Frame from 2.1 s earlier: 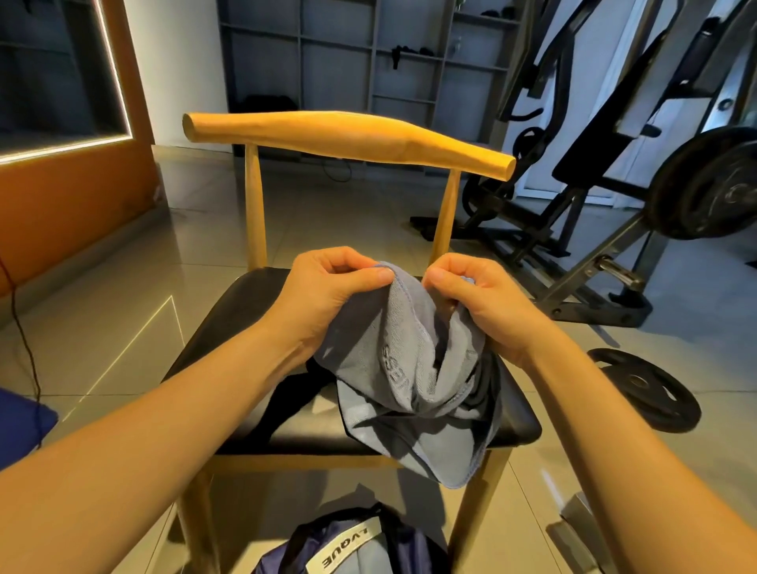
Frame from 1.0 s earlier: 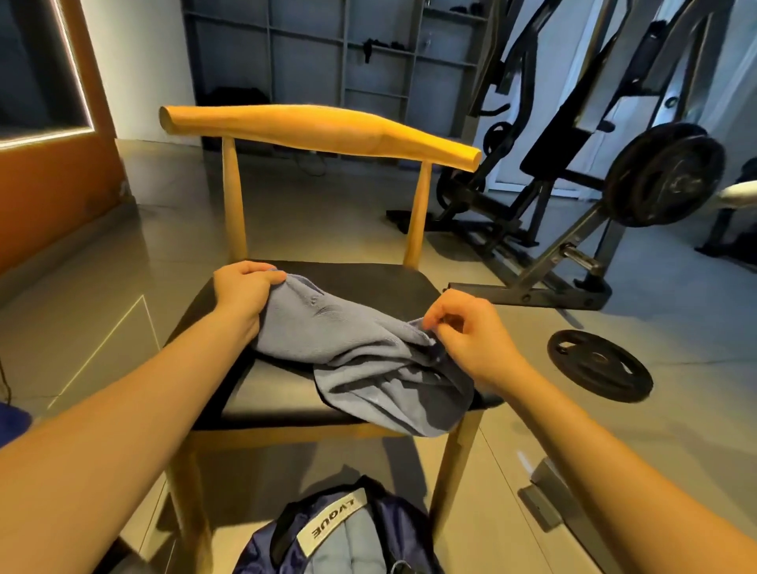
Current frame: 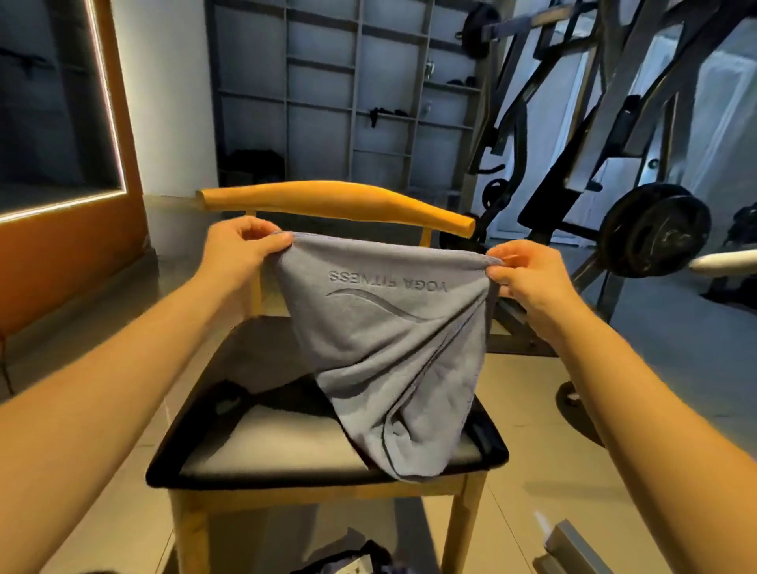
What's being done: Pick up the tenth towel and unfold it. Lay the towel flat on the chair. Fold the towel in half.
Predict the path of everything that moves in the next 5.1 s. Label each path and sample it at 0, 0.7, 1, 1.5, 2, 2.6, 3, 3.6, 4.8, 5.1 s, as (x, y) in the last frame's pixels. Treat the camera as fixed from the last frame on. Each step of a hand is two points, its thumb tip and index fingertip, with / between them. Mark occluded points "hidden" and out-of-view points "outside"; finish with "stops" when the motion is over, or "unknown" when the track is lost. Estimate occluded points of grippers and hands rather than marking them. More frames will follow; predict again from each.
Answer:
grey-blue towel: (393, 337) (344, 296) (344, 281) (339, 362) (346, 416) (354, 421) (350, 417) (348, 417) (342, 364) (347, 377)
left hand: (291, 233)/(287, 234) (247, 167)/(238, 167) (250, 184)/(253, 179) (244, 390)/(243, 389) (248, 499)/(240, 493) (306, 334)/(296, 335) (307, 346)/(299, 340) (286, 335)/(278, 339) (264, 303)/(266, 303) (253, 379)/(263, 376)
right hand: (488, 274)/(483, 261) (470, 213)/(460, 206) (454, 215)/(449, 209) (447, 388)/(436, 391) (461, 463)/(450, 467) (408, 338)/(411, 336) (393, 335)/(397, 333) (406, 326)/(407, 325) (426, 313)/(428, 308) (434, 379)/(430, 368)

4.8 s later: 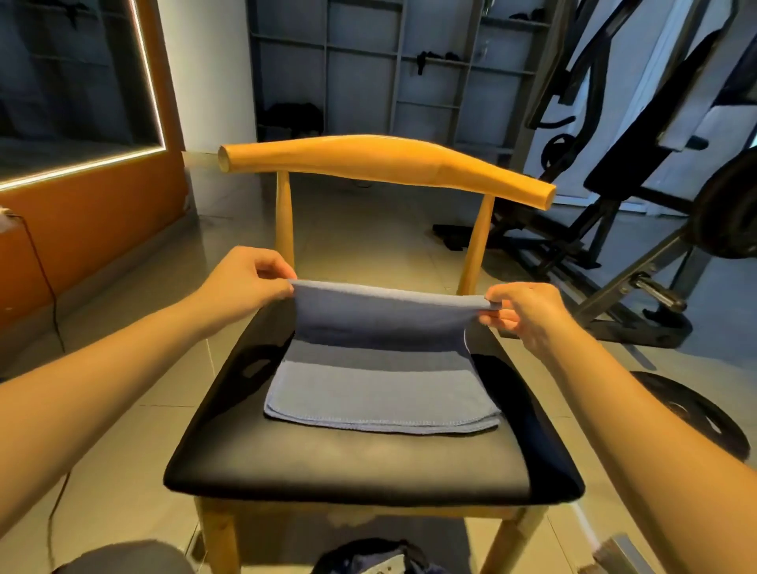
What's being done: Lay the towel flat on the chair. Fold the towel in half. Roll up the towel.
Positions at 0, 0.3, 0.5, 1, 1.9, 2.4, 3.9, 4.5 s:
grey-blue towel: (382, 357) (387, 375) (387, 381) (383, 386) (379, 377) (380, 330) (395, 364) (399, 371)
left hand: (294, 283)/(296, 283) (280, 373)/(291, 371) (274, 387)/(286, 386) (264, 416)/(268, 422) (312, 360)/(298, 352) (339, 247)/(344, 232) (437, 434)/(411, 415) (399, 410)/(406, 396)
right hand: (485, 301)/(488, 295) (492, 383)/(487, 369) (495, 406)/(489, 388) (492, 414)/(488, 403) (442, 368)/(450, 362) (449, 364)/(442, 359) (467, 384)/(456, 387) (459, 411)/(448, 407)

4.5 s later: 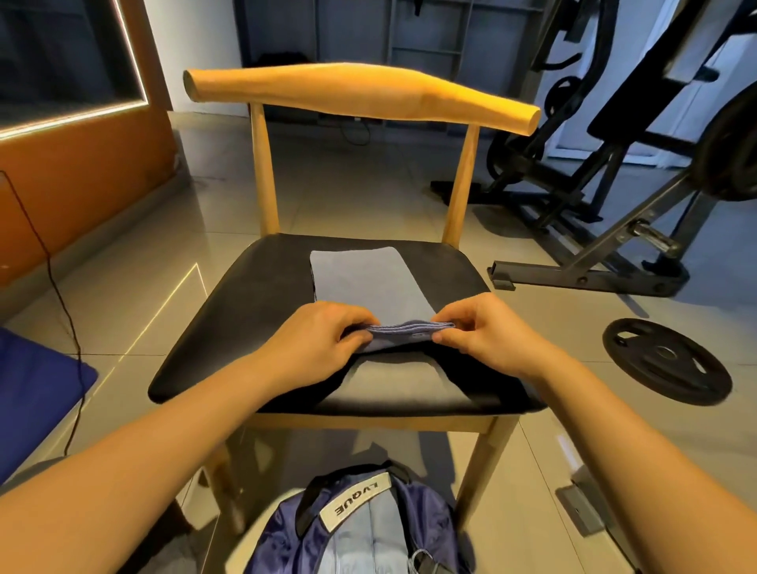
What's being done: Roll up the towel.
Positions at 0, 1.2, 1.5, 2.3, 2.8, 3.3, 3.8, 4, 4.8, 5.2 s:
grey-blue towel: (374, 296) (374, 317) (374, 314) (372, 321) (372, 319) (382, 326) (380, 324) (383, 329) (379, 323) (378, 314)
left hand: (373, 331)/(381, 320) (351, 362)/(341, 360) (340, 343)/(334, 354) (349, 353)/(341, 346) (352, 315)/(336, 331) (346, 323)/(338, 325) (351, 351)/(346, 322) (345, 321)/(346, 314) (359, 317)/(354, 321) (363, 301)/(347, 311)
right hand: (432, 332)/(422, 330) (426, 365)/(423, 357) (426, 350)/(431, 355) (421, 355)/(420, 349) (414, 326)/(419, 324) (425, 340)/(429, 353) (413, 361)/(415, 334) (421, 352)/(439, 351) (412, 324)/(410, 309) (417, 291)/(414, 305)

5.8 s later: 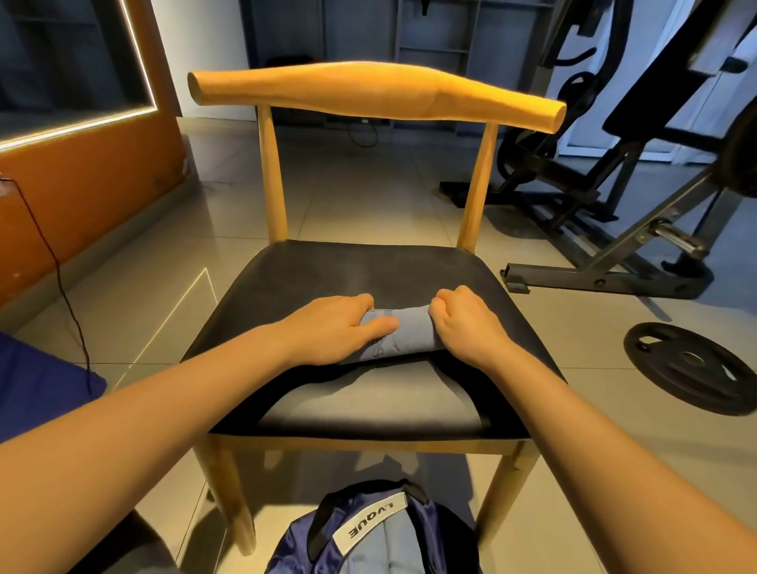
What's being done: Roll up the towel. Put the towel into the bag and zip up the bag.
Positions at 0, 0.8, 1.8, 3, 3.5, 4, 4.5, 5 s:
grey-blue towel: (396, 331) (428, 451) outside outside outside outside outside outside
navy duffel bag: (373, 536) (373, 536) (373, 536) outside outside outside outside outside
left hand: (391, 317)/(360, 329) (424, 425)/(400, 431) outside outside outside outside outside outside
right hand: (438, 297)/(439, 318) (455, 415)/(444, 415) outside outside outside outside outside outside

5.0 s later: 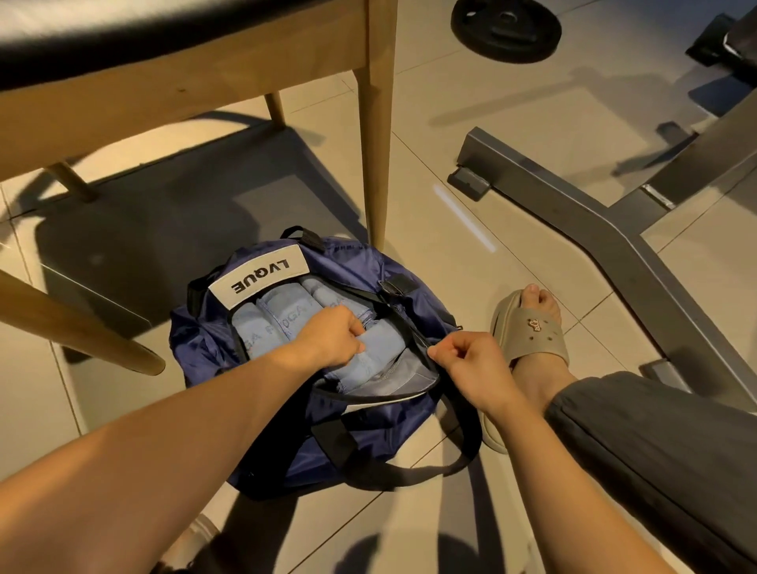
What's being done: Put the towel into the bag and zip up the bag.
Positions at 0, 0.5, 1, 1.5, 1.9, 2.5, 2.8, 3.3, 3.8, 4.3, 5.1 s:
grey-blue towel: (362, 354) (361, 358) (357, 361) (345, 368) (345, 368) hidden hidden hidden hidden hidden hidden
navy duffel bag: (317, 367) (318, 370) (318, 368) (308, 370) (320, 365) (321, 365) (329, 366) (315, 377) (319, 380) (318, 377) (304, 377)
left hand: (361, 346)/(361, 345) (346, 387)/(327, 380) (338, 375)/(332, 359) (303, 298)/(302, 286) (274, 294)/(261, 252) (271, 313)/(253, 315) (236, 361)/(198, 355) (187, 406)/(177, 407) (117, 427)/(140, 416) (104, 422)/(128, 424) (218, 343)/(218, 352)
right hand: (431, 349)/(438, 366) (430, 347)/(436, 365) (425, 345)/(434, 367) (389, 321)/(413, 307) (410, 266)/(422, 280) (459, 229)/(458, 238) (459, 230)/(458, 243) (389, 226)/(395, 203) (178, 422)/(212, 416) (195, 384)/(229, 392) (255, 324)/(276, 338)

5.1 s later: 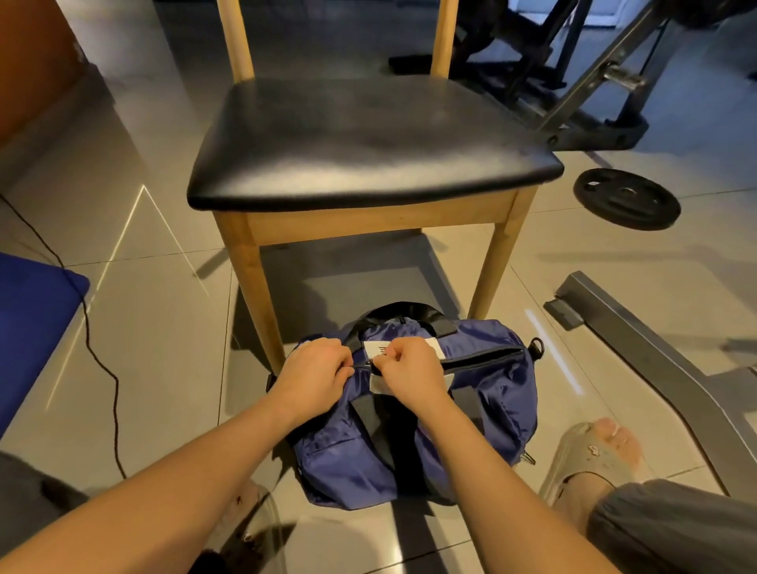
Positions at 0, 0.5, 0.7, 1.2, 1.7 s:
left hand: (353, 362)/(349, 368) (412, 372)/(405, 348) (439, 360)/(429, 358) (427, 355)/(422, 359) (310, 373)/(289, 395)
right hand: (380, 358)/(392, 372) (457, 348)/(464, 366) (458, 350)/(466, 364) (534, 347)/(531, 357) (509, 361)/(527, 359)

